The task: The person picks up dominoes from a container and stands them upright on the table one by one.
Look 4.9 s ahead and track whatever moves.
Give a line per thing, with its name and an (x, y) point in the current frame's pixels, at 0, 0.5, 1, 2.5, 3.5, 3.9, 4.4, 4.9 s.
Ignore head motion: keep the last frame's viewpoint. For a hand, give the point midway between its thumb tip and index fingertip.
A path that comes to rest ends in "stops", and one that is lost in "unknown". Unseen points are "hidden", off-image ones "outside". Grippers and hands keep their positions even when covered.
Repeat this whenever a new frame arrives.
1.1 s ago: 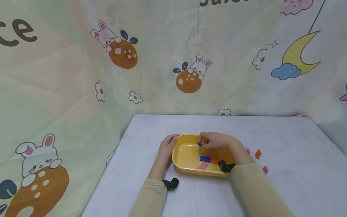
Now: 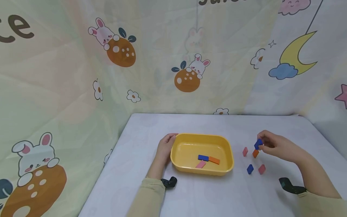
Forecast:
blue domino: (259, 144) (267, 151) (266, 153) stops
right hand: (260, 146) (269, 153) (268, 155) (261, 145) (206, 152) (204, 158) stops

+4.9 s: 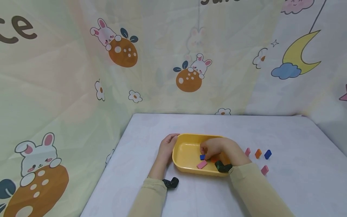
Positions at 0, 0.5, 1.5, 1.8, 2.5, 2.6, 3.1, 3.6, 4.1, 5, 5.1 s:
blue domino: (203, 157) (203, 152) (250, 144) (271, 150) (278, 165) (278, 166) (277, 169) (276, 170) (270, 172) stops
right hand: (206, 159) (206, 156) (251, 147) (273, 153) (279, 166) (279, 167) (279, 172) (279, 173) (277, 173) (237, 152) (230, 151)

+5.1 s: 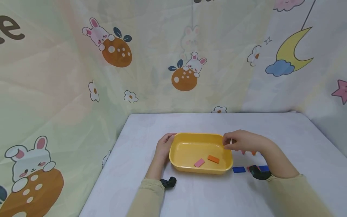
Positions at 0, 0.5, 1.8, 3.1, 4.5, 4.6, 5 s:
orange domino: (213, 159) (213, 159) (213, 158) (239, 141) (280, 166) stops
right hand: (227, 149) (212, 154) (213, 159) (241, 142) (283, 167) (283, 167) (286, 162)

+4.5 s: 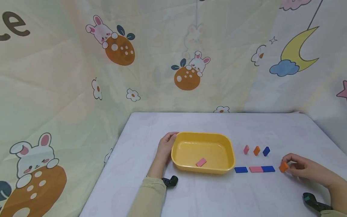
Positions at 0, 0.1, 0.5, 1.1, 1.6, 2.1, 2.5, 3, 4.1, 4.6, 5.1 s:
pink domino: (201, 162) (201, 162) (201, 162) (201, 162) (201, 162) (200, 163) (200, 164) (198, 157) (220, 132) (278, 133) (280, 148)
right hand: (286, 168) (286, 168) (289, 163) (237, 147) (201, 153) (199, 161) (200, 161) (200, 158) (222, 136) (278, 136) (282, 149)

